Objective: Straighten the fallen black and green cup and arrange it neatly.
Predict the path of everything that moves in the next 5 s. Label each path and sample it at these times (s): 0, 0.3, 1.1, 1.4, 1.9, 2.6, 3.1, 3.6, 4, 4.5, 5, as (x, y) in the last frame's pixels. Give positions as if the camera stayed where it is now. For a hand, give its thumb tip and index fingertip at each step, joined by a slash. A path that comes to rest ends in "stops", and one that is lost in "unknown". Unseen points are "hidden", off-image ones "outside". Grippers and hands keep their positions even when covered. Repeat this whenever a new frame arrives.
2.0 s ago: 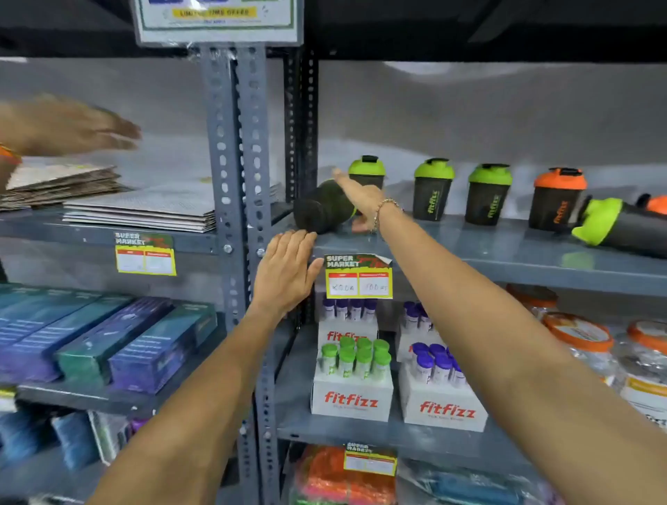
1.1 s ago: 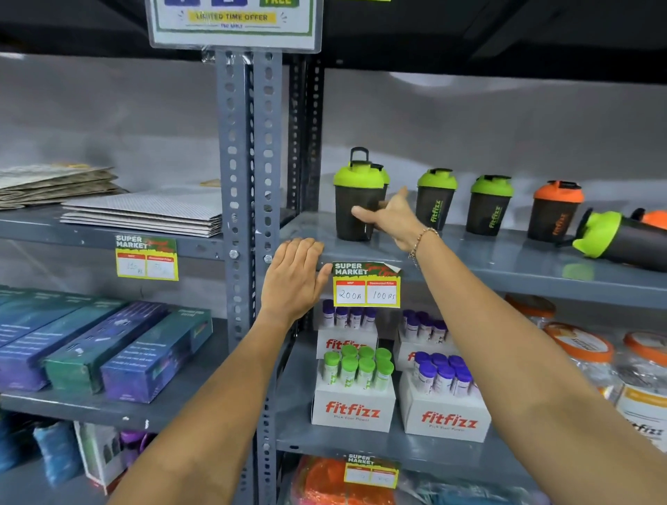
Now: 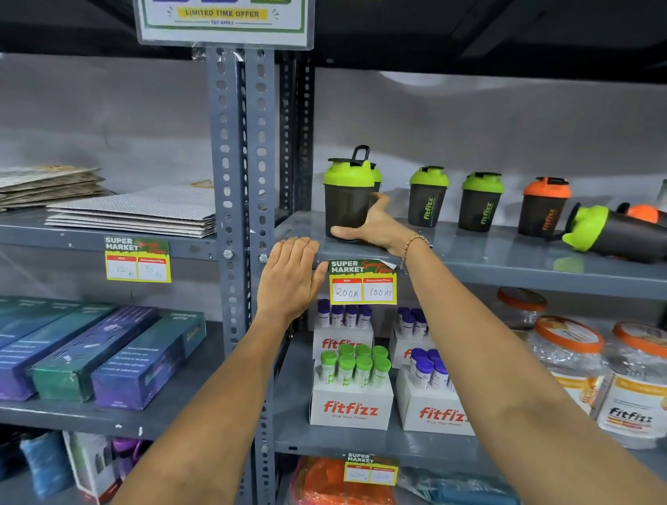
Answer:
black shaker cup with green lid: (615, 232) (615, 232) (615, 232) (615, 232) (615, 232) (615, 232) (615, 232) (638, 235) (633, 234) (625, 228) (500, 209)
left hand: (321, 259)/(307, 248) (320, 259)/(307, 248) (321, 259)/(307, 248) (320, 259)/(306, 248) (321, 260)/(307, 248) (320, 258)/(309, 249) (390, 257)/(382, 254) (507, 262)/(484, 270) (506, 261)/(483, 265) (509, 262)/(484, 265) (422, 262)/(402, 256)
right hand: (334, 232)/(371, 200) (337, 234)/(370, 200) (337, 237)/(368, 203) (335, 240)/(364, 203) (344, 247)/(358, 204) (336, 242)/(358, 203) (431, 229)/(422, 219) (624, 227)/(645, 200) (615, 249)/(635, 216) (589, 236)/(615, 223) (467, 221)/(469, 216)

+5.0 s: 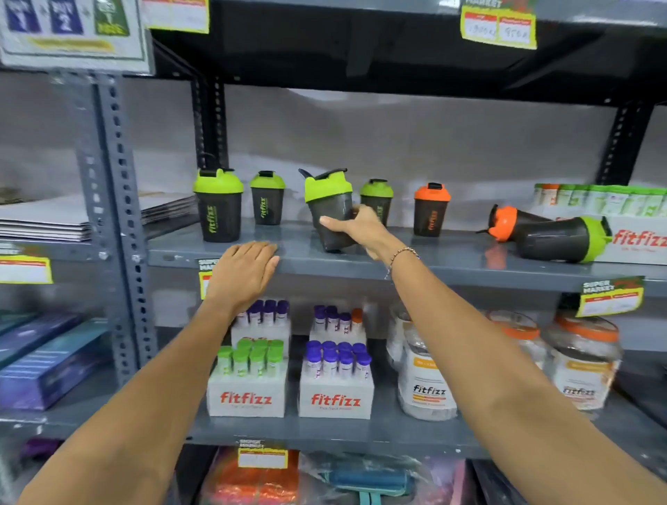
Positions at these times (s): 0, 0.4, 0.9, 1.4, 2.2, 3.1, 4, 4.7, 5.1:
black shaker cup with green lid: (332, 210) (292, 209) (289, 208) (290, 208) (291, 208) (285, 208) stops
black shaker cup with green lid: (564, 239) (564, 239) (564, 239) (564, 239) (564, 239) (564, 239) (564, 239) (566, 239) (547, 232)
left hand: (276, 258)/(271, 254) (235, 256)/(234, 250) (232, 251)/(233, 247) (231, 252)/(232, 247) (231, 253)/(233, 247) (232, 254)/(233, 248) (250, 258)/(249, 254) (403, 259)/(393, 266) (407, 256)/(395, 268)
right hand: (319, 222)/(328, 217) (274, 218)/(316, 209) (275, 227)/(312, 211) (277, 233)/(317, 212) (281, 241)/(319, 218) (276, 243)/(313, 211) (294, 241)/(329, 209) (526, 222)/(534, 243) unknown

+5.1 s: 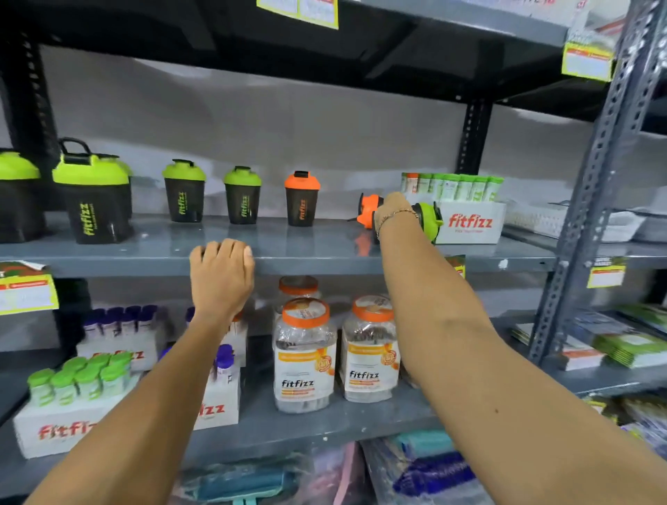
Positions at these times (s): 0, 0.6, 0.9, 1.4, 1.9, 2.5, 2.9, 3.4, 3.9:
black shaker cup with green lid: (392, 218) (374, 209) (256, 195) (197, 202) (197, 203) (195, 202) (198, 202) (199, 203) (194, 202)
left hand: (244, 248)/(237, 261) (245, 248)/(238, 259) (187, 253)/(178, 259) (151, 254)/(148, 254) stops

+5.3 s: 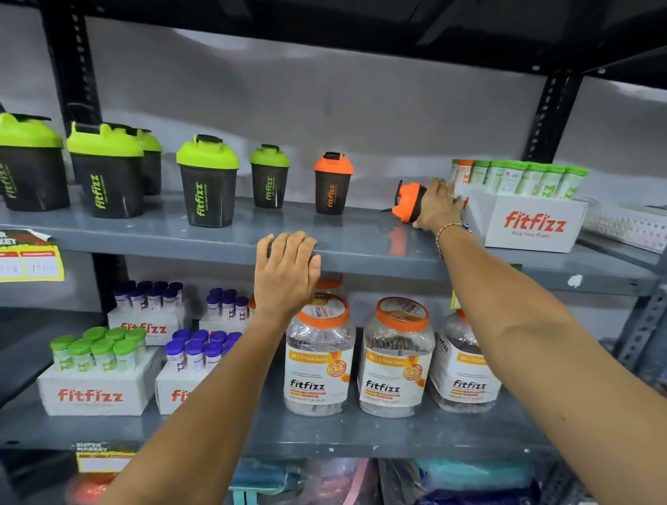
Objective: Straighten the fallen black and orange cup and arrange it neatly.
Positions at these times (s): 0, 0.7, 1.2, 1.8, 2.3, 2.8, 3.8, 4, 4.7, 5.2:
black shaker cup with orange lid: (419, 204) (402, 199) (328, 191) (302, 190) (300, 190) (295, 188) (298, 189) (300, 189) (297, 192) (292, 191)
left hand: (311, 249)/(303, 240) (313, 252)/(304, 242) (254, 247)/(249, 244) (233, 252)/(230, 241) stops
right hand: (417, 223)/(440, 181) (396, 219)/(419, 187) (313, 198)/(333, 188) (296, 219)/(319, 198) (286, 218)/(323, 196) (287, 224)/(326, 196) (288, 231)/(331, 200) (283, 227)/(336, 199) (285, 233)/(327, 199) (300, 238)/(305, 209)

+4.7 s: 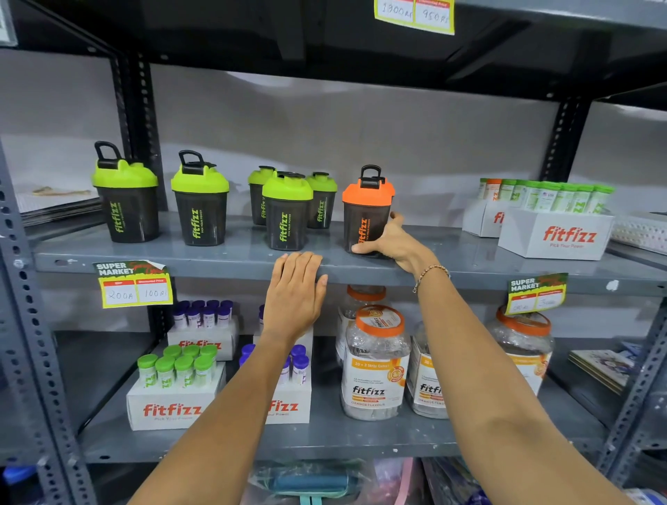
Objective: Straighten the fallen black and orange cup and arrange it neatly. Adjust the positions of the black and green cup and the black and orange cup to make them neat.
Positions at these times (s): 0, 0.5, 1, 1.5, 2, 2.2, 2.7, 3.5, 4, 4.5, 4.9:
black shaker cup with green lid: (287, 211) (287, 211) (287, 211) (292, 211) (330, 212) stops
black shaker cup with orange lid: (367, 217) (362, 216) (364, 215) (363, 216) (401, 217) (394, 216) stops
left hand: (321, 275)/(313, 260) (321, 273)/(314, 262) (283, 233)/(259, 209) (294, 249)/(284, 224) (333, 250)/(323, 228) (332, 251)/(320, 227) (331, 252)/(317, 226) (331, 247)/(302, 221) (236, 216)/(228, 217) (118, 234)/(108, 206) (124, 244)/(126, 219)
right hand: (354, 253)/(383, 220) (366, 257)/(364, 230) (364, 250)/(369, 222) (361, 254)/(360, 230) (399, 252)/(397, 230) (394, 251)/(392, 230) (388, 250)/(387, 230) (396, 244)/(412, 223) (274, 226)/(281, 223) (194, 235)/(208, 220) (200, 248)/(215, 226)

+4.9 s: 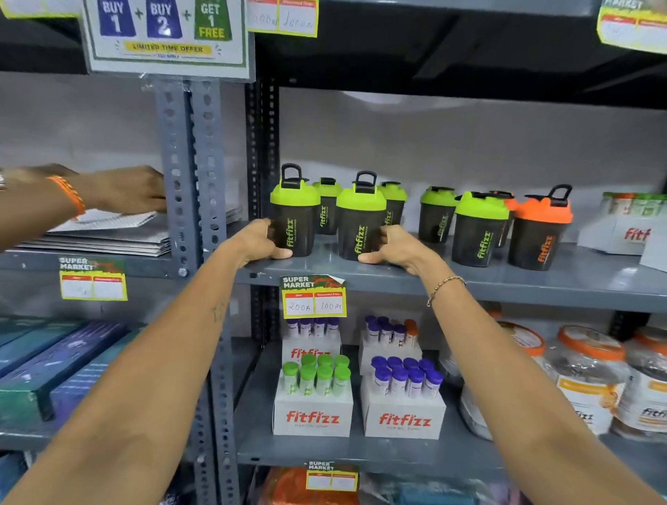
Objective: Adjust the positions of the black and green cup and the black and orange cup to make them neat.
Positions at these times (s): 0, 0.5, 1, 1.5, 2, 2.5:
black shaker cup with green lid: (294, 219) (325, 219) stops
black shaker cup with green lid: (361, 222) (393, 222) stops
left hand: (290, 258)/(289, 234) (318, 260)/(309, 231) (321, 259)/(312, 231) stops
right hand: (358, 262)/(362, 241) (391, 263)/(390, 244) stops

